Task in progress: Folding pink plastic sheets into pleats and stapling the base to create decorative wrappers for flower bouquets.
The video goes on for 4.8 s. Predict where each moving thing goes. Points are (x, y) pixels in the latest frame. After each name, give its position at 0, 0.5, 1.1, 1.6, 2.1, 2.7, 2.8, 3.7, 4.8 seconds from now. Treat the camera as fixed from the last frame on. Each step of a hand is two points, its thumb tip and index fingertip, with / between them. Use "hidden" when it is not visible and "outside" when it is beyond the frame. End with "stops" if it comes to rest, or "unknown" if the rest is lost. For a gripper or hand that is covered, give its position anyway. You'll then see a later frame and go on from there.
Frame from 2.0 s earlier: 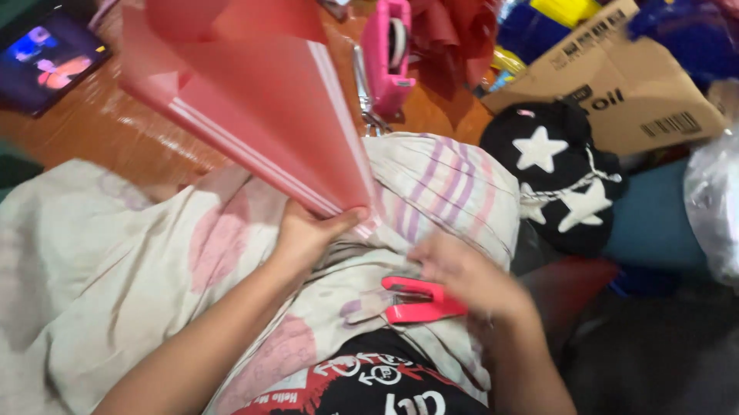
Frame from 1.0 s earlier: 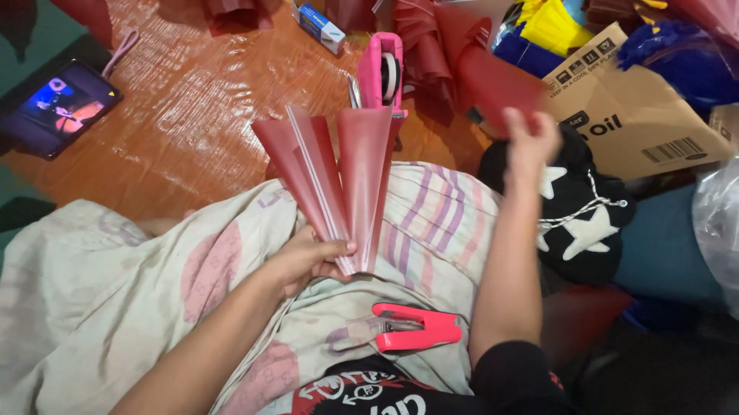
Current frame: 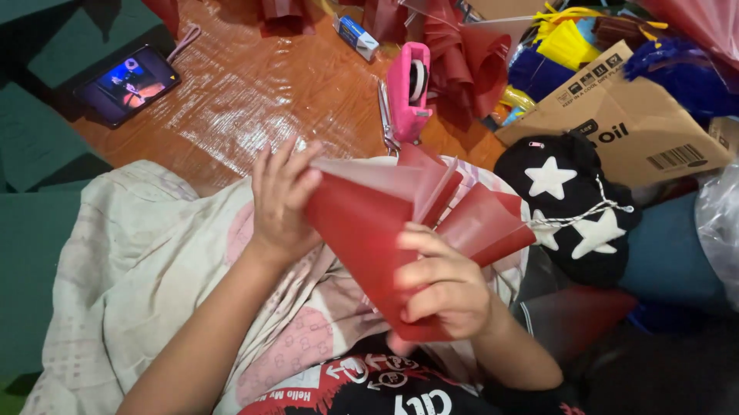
pleated pink plastic fan: (468, 210) (468, 210) (468, 210) (424, 161) (440, 149) (458, 27) (466, 21) (483, 68) (449, 84)
folded pink plastic sheet: (369, 236) (167, 137) (282, 127) (224, 158) (322, 151) (338, 128) (335, 126) (335, 123) (320, 118)
left hand: (344, 198)/(321, 170) (244, 179)/(228, 148) (306, 190)/(321, 162) (340, 210)/(334, 196) (335, 220)/(326, 174) (351, 229)/(351, 177) (362, 230)/(347, 176) (368, 218)/(331, 172) (374, 236)/(328, 179)
right hand: (401, 342)/(408, 308) (397, 275)/(421, 289) (396, 247)/(408, 257) (375, 226)/(388, 238) (411, 254)/(421, 226) (380, 232)/(395, 196) (379, 232)/(393, 199) (381, 241)/(392, 207) (381, 248)/(399, 214)

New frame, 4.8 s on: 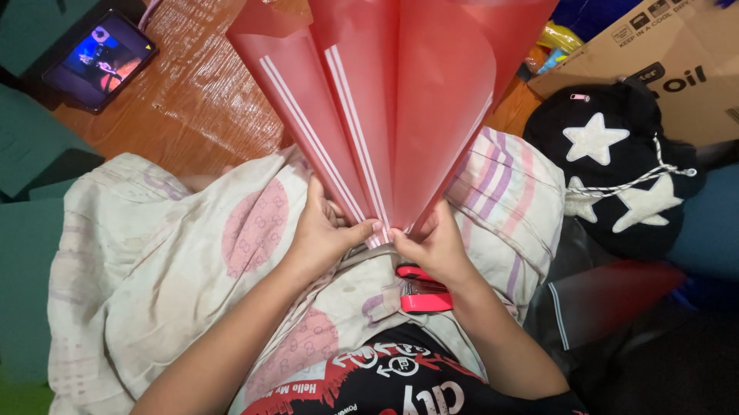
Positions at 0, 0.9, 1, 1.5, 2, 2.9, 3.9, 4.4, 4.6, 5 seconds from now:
pleated pink plastic fan: (404, 98) (384, 96) (376, 98) (408, 120) (435, 140) (419, 131) outside (320, 74) (307, 61) (290, 33)
folded pink plastic sheet: (300, 104) (271, 125) (270, 118) (308, 129) (356, 182) (323, 113) (206, 8) (259, 71) (243, 61) (229, 49)
folded pink plastic sheet: hidden hidden hidden hidden hidden hidden (507, 8) (502, 0) outside (316, 74)
bright pink stapler: (424, 290) (428, 288) (429, 286) (523, 295) (496, 292) (471, 272) (441, 305) stops
left hand: (380, 227)/(328, 164) (371, 220)/(334, 168) (377, 218)/(341, 171) (448, 214)/(413, 199) (487, 247)/(481, 266) (461, 245)/(458, 248) (313, 104)/(292, 92) (318, 127)/(297, 130) (307, 121)/(270, 110) (356, 134)/(325, 55)
right hand: (389, 238)/(408, 199) (425, 320)/(435, 261) (420, 317)/(431, 264) (533, 312)/(506, 257) (529, 264)/(485, 290) (474, 260)/(462, 254) (340, 66)/(355, 53) (486, 75)/(489, 73) (493, 56)/(516, 62) (317, 167)/(329, 154)

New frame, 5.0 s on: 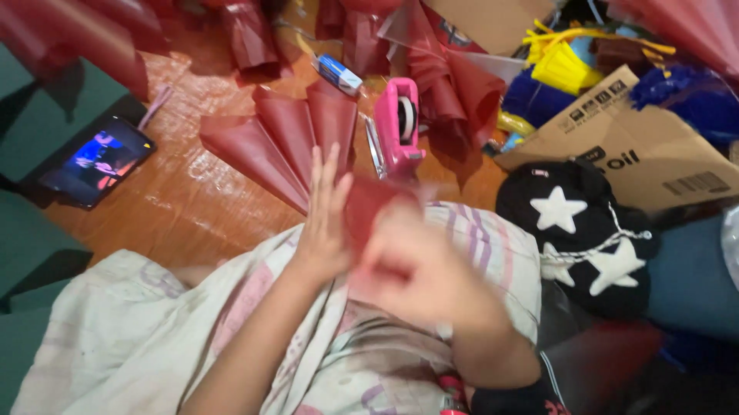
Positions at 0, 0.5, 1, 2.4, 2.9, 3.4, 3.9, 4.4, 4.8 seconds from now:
pleated pink plastic fan: (306, 136) (306, 136) (312, 135) (443, 202) (455, 224) (449, 232) (456, 223) (442, 225) (441, 220)
folded pink plastic sheet: (248, 153) (248, 153) (257, 149) (402, 205) (403, 224) (407, 227) (402, 228) (389, 218) (391, 212)
folded pink plastic sheet: (375, 219) (131, 164) (144, 152) (363, 252) (370, 258) (375, 258) (372, 255) (363, 251) (362, 246)
left hand: (371, 225)/(342, 160) (227, 214)/(204, 186) (268, 197)/(251, 204) (421, 312)/(405, 295) (419, 307)/(404, 290) (415, 303)/(402, 291) (413, 305)/(403, 294) (414, 303)/(402, 282) (428, 321)/(401, 282)
right hand: (358, 280)/(370, 268) (323, 214)/(320, 180) (328, 193)/(342, 194) (484, 269)/(475, 280) (437, 315)/(438, 303) (442, 333)/(443, 316) (444, 337)/(442, 311) (442, 337)/(442, 318) (437, 334)/(439, 313)

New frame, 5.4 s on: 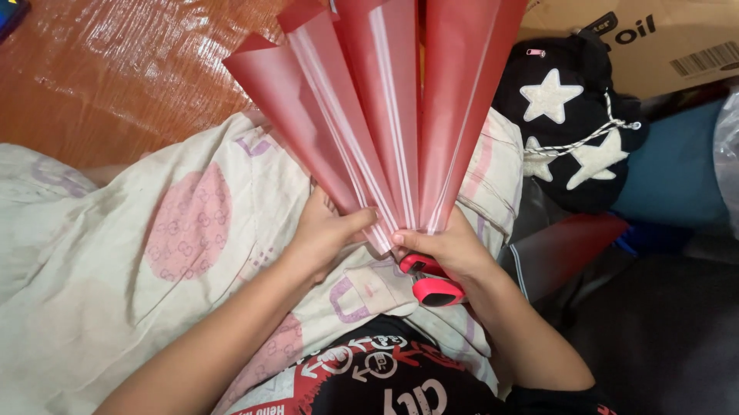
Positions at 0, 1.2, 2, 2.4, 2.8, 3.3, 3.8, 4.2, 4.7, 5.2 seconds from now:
pleated pink plastic fan: (404, 110) (433, 130) (437, 127) (434, 128) (431, 126) (467, 147) (459, 108) (456, 128) (454, 132) (445, 132)
folded pink plastic sheet: (300, 127) (360, 142) (352, 143) (351, 141) (349, 133) (385, 155) (372, 113) (365, 131) (356, 114) (361, 130)
bright pink stapler: (433, 282) (465, 282) (446, 263) (457, 274) (450, 264) (453, 271) (435, 237) (425, 249) (428, 262) (421, 270)
left hand: (377, 217)/(358, 183) (435, 232)/(406, 203) (436, 233)/(409, 207) (435, 234)/(409, 206) (429, 230)/(405, 206) (438, 244)/(428, 216) (419, 233)/(404, 188) (406, 235)/(397, 193) (403, 241)/(395, 208) (420, 241)/(403, 202)
right hand: (392, 241)/(404, 219) (475, 265)/(454, 262) (456, 236)/(444, 269) (471, 242)/(452, 275) (426, 278)/(451, 255) (440, 285)/(462, 258) (419, 248)/(437, 231) (414, 262)/(431, 240) (422, 266)/(433, 246) (416, 264)/(425, 250)

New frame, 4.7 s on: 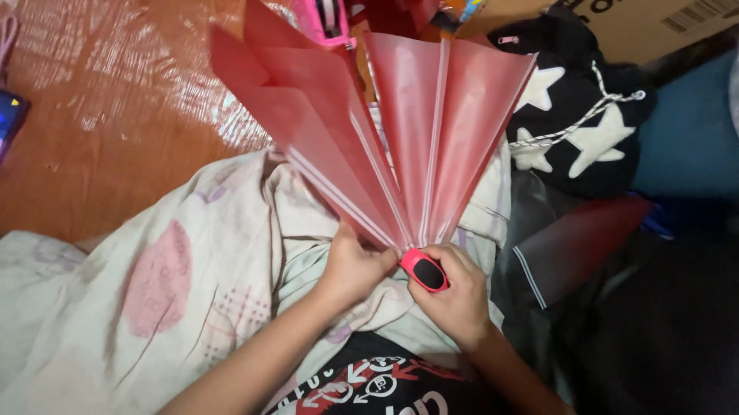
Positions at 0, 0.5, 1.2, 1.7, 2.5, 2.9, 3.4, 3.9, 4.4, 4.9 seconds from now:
pleated pink plastic fan: (421, 133) (410, 135) (376, 120) (307, 64) (228, 68) (194, 70) stops
folded pink plastic sheet: (312, 138) (319, 154) (259, 113) (187, 83) (161, 92) (136, 126) stops
folded pink plastic sheet: hidden hidden hidden hidden outside outside outside outside (721, 55) outside
pink plastic cone: hidden hidden hidden hidden hidden hidden (389, 6) (425, 48) (379, 80) (379, 80)
left hand: (392, 254)/(379, 221) (406, 253)/(386, 214) (337, 223)/(306, 165) (291, 218)/(260, 161) (259, 137)/(231, 139) (277, 155)/(246, 115) (289, 172)/(276, 148) (282, 172)/(276, 154) (280, 176)/(275, 157) (283, 212)/(267, 201)
right hand: (416, 278)/(421, 255) (407, 277)/(412, 263) (411, 303)/(418, 268) (317, 195)/(354, 115) (426, 4)/(431, 5) outside outside (510, 2)/outside outside outside

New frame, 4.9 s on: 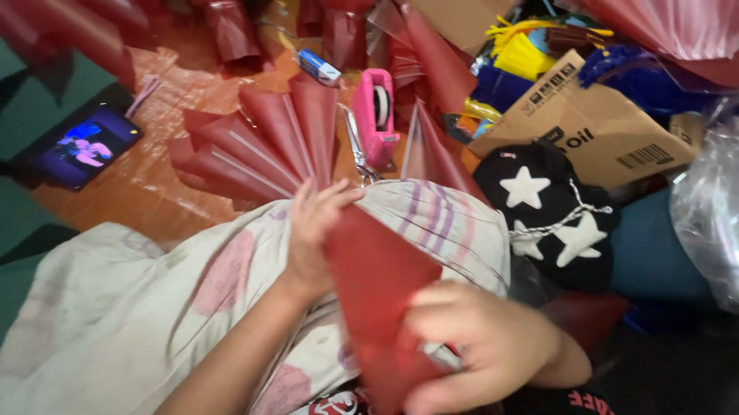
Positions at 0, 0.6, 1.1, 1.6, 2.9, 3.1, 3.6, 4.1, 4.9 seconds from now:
pleated pink plastic fan: (277, 141) (277, 141) (288, 124) (284, 128) (393, 109) (394, 102) (363, 151) (356, 157) (358, 160)
folded pink plastic sheet: (381, 294) (148, 155) (165, 107) (160, 90) (313, 195) (317, 194) (284, 188) (274, 176) (271, 171)
left hand: (348, 230)/(351, 211) (226, 216)/(231, 174) (264, 181)/(245, 175) (274, 185)/(253, 169) (375, 275)/(363, 257) (375, 275)/(365, 258) (361, 242)/(352, 229) (353, 238)/(339, 223) (354, 234)/(335, 218)
right hand: (431, 398)/(425, 368) (298, 224)/(296, 223) (326, 183)/(339, 171) (319, 188)/(336, 176) (438, 169)/(446, 175) (438, 166)/(444, 171) (390, 230)/(396, 206) (382, 245)/(393, 200) (369, 242)/(372, 233)

